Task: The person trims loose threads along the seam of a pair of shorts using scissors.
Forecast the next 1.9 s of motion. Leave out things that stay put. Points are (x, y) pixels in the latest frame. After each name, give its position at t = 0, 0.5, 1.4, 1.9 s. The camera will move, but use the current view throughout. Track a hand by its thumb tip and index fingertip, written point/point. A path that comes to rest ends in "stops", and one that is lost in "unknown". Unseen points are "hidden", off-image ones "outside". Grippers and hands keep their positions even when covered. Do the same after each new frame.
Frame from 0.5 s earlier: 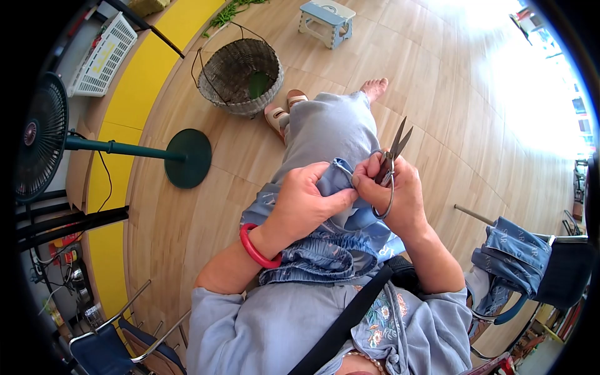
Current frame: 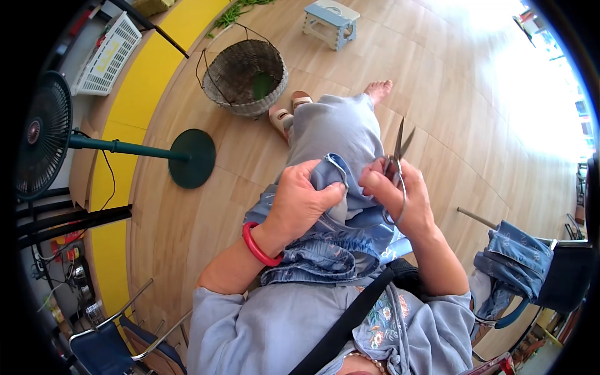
metal scissors: (396, 166) (369, 207) (365, 205) (385, 211)
right hand: (368, 176)/(375, 183) (365, 218)/(380, 247) (354, 219)/(373, 244) (362, 230)/(382, 230)

